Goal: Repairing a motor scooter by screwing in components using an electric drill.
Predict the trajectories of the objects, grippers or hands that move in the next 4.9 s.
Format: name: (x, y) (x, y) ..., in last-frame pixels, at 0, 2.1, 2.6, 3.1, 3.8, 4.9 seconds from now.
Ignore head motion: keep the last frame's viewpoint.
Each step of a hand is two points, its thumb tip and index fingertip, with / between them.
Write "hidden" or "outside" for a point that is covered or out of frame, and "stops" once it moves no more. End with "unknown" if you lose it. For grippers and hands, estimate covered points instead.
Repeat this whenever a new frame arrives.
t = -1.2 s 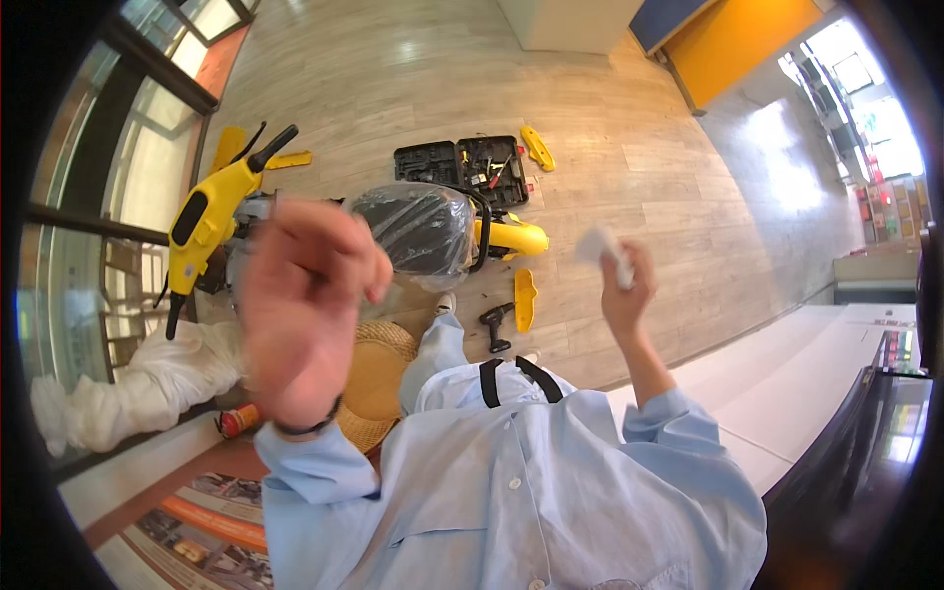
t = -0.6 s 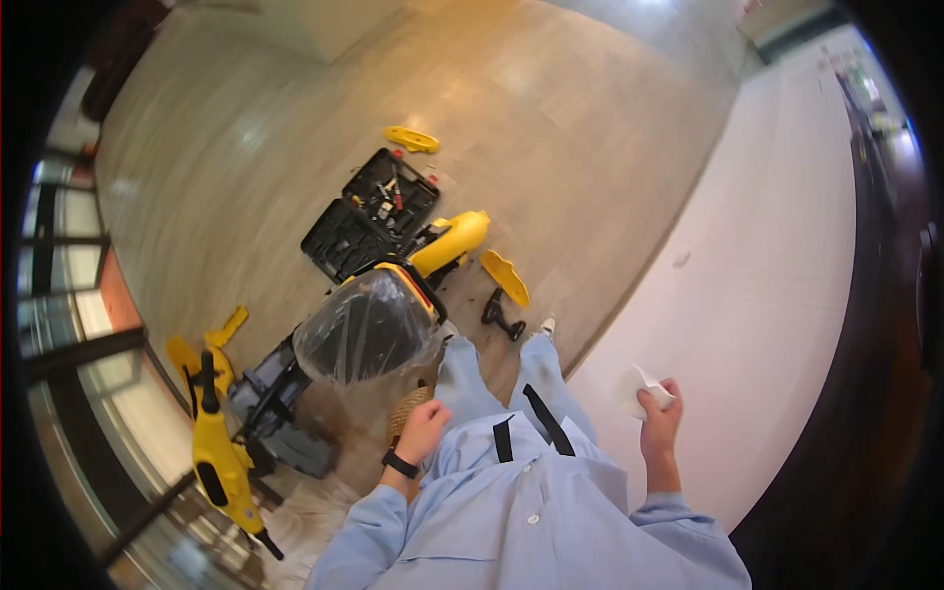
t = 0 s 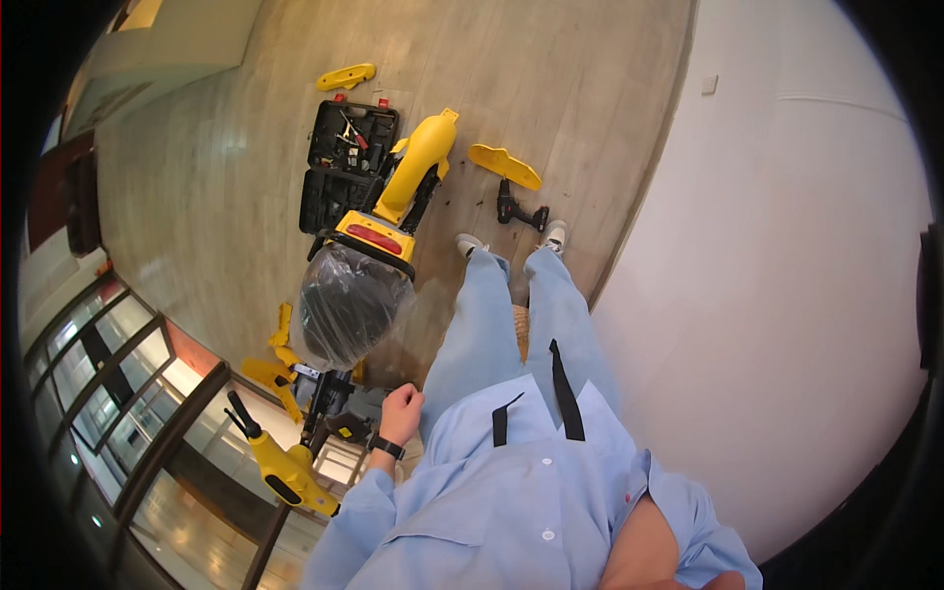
left hand: (420, 395)/(415, 403) (391, 379)/(391, 378) (376, 380)/(378, 379) (375, 392)/(378, 390) (391, 407)/(391, 402) (421, 315)/(421, 312)
right hand: outside (578, 493)/(589, 470) (533, 482)/(536, 475) (533, 478)/(534, 473) (597, 431)/(593, 434) (519, 218)/(517, 195)

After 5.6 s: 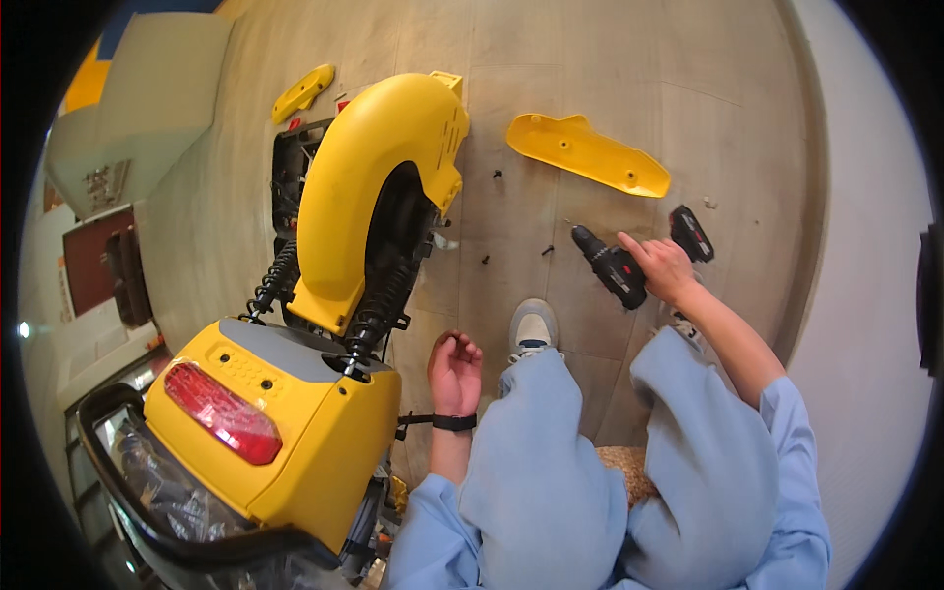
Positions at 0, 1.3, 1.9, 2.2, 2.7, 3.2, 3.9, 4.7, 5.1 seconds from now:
black cordless drill: (634, 265) (642, 216) stops
yellow curved scooter fender: (361, 170) (361, 170) (344, 189) (342, 192) (349, 192) (354, 193) (329, 193) (318, 175) (315, 172)
left hand: (450, 341)/(453, 333) (394, 339)/(398, 333) (375, 347)/(378, 337) (377, 351)/(382, 338) (371, 348)/(389, 345) (352, 355)/(373, 337) (391, 350)/(405, 353) (352, 345)/(386, 349) (344, 349)/(379, 346)
right hand: (649, 268)/(621, 235) (445, 216)/(448, 217) (337, 190)/(362, 193) (337, 223)/(360, 196) (397, 177)/(403, 202) (464, 117)/(465, 154) (442, 104)/(422, 109) (404, 118)/(403, 139) (404, 119)/(404, 142)

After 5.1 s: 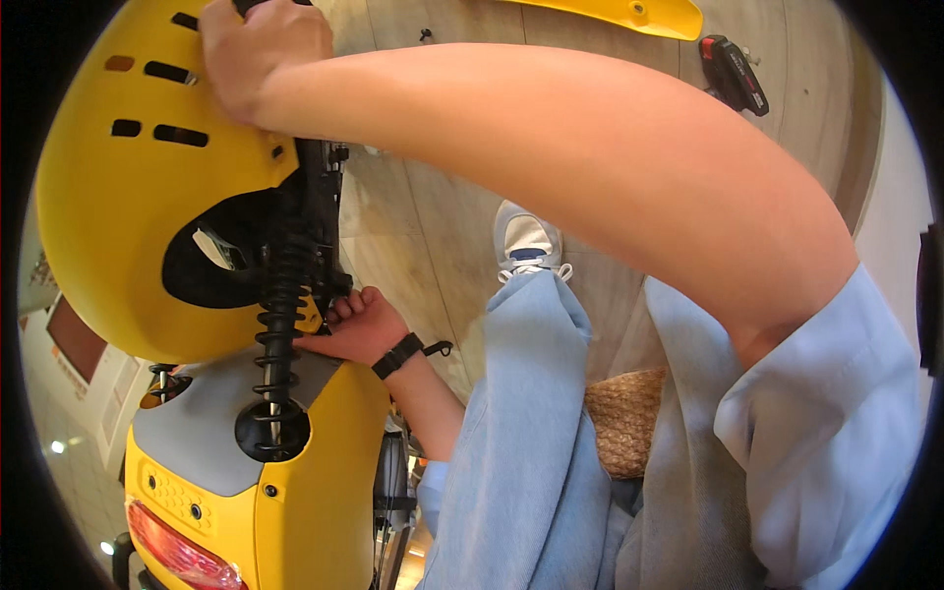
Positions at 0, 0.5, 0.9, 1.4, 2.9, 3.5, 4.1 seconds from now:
yellow curved scooter fender: (133, 170) (172, 225) (150, 221) (129, 199) (143, 211) (154, 173) (195, 159)
left hand: (291, 338)/(330, 318) (315, 324)/(338, 313) (310, 332)/(339, 306) (294, 346)/(338, 312) (305, 340)/(341, 309) (288, 325)/(329, 307) (307, 324)/(313, 288)
right hand: (229, 18)/(253, 46) (268, 37)/(278, 28) (241, 55)/(253, 44) (230, 23)/(244, 22) (234, 45)/(259, 57) (273, 14)/(278, 62) outside/(245, 8)

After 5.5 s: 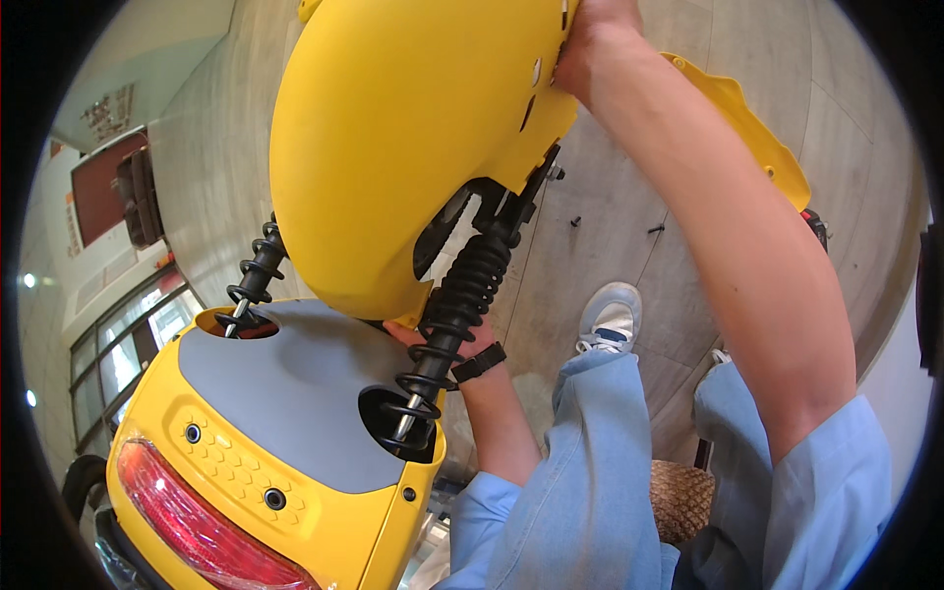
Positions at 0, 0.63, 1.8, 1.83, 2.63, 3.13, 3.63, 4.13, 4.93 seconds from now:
black cordless drill: (814, 229) hidden (755, 250) (753, 251) (748, 282) (667, 410) (668, 404) (665, 398) (635, 385)
yellow curved scooter fender: (398, 133) (379, 105) (370, 118) (369, 114) (390, 129) stops
small black screw: hidden hidden hidden hidden (462, 322) (522, 334) (527, 342) (533, 341) (486, 334)
left hand: (386, 325)/(399, 283) (384, 312)/(398, 277) (380, 317)/(397, 281) (380, 317)/(397, 280) (450, 329)/(457, 313) (502, 338)/(519, 333) (503, 345)/(522, 340) (509, 341)/(534, 339) (476, 344)/(494, 327)
right hand: outside (455, 278)/(433, 265) (757, 248)/(754, 214) (756, 255)/(753, 220) (754, 282)/(750, 249) (663, 392)/(652, 375) (665, 390)/(656, 366) (664, 377)/(654, 364) (630, 362)/(622, 349)

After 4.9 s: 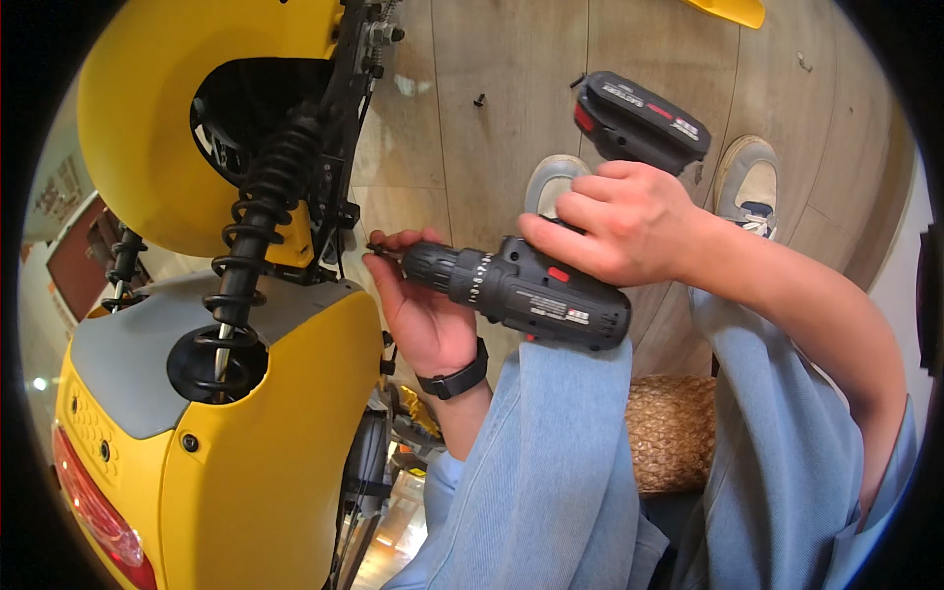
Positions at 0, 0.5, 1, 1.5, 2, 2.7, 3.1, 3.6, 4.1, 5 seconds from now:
black cordless drill: (568, 263) (470, 251) (446, 249) (450, 253) (450, 253) (452, 247) (452, 245) (451, 245) (449, 254) (447, 256)
small black screw: (375, 248) (321, 260) (309, 252) stops
left hand: (366, 263)/(382, 237) (339, 279)/(341, 246) (328, 278)/(343, 234) (348, 273)/(367, 232) (345, 275)/(363, 236) (362, 266)/(361, 236) (361, 268)/(360, 228) (365, 266)/(352, 233) (355, 273)/(353, 234) (347, 277)/(357, 230)
right hand: (571, 240)/(552, 223) (470, 234)/(453, 220) (453, 237)/(438, 222) (452, 242)/(435, 226) (451, 242)/(434, 228) (451, 237)/(433, 225) (446, 234)/(432, 222) (446, 233)/(434, 223) (446, 240)/(429, 228) (444, 245)/(429, 232)

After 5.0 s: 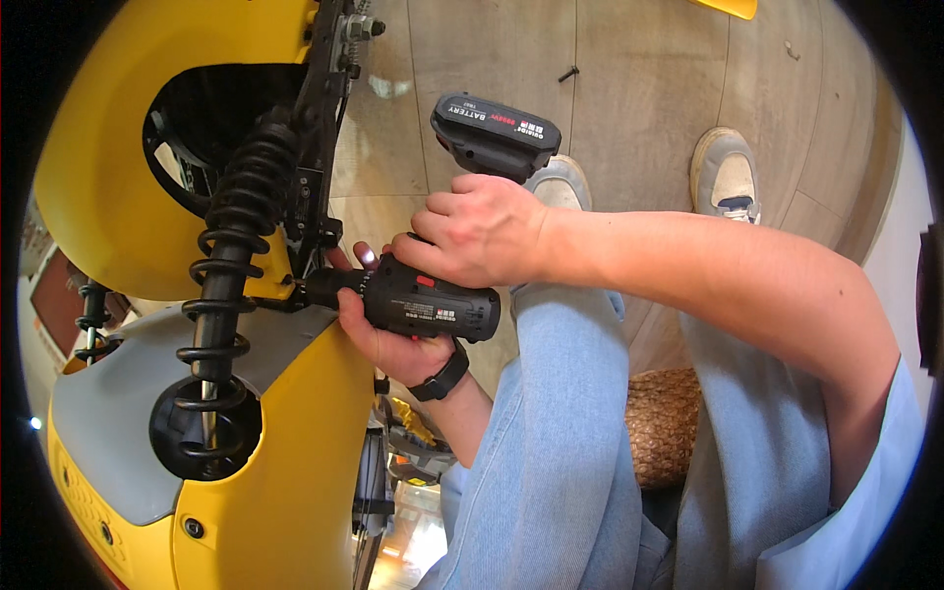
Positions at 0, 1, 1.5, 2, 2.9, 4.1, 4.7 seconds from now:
black cordless drill: (440, 268) (437, 258) (439, 254) (439, 255) (459, 254) (697, 117) (697, 117)
yellow curved scooter fender: (103, 100) (103, 100) (103, 100) (103, 100) (103, 100) (103, 100) (134, 71)
small black screw: (288, 280) (287, 279) (286, 274) (286, 275) hidden hidden (563, 127)
left hand: (333, 300)/(338, 247) (312, 327)/(286, 281) (299, 318)/(302, 254) (293, 323)/(276, 272) (318, 342)/(307, 269) (387, 277)/(325, 283) (293, 287)/(310, 228)
right hand: (435, 257)/(419, 244) (435, 241)/(416, 233) (436, 239)/(418, 227) (435, 241)/(419, 228) (457, 237)/(438, 228) (584, 191)/(535, 136) (294, 242)/(292, 243)

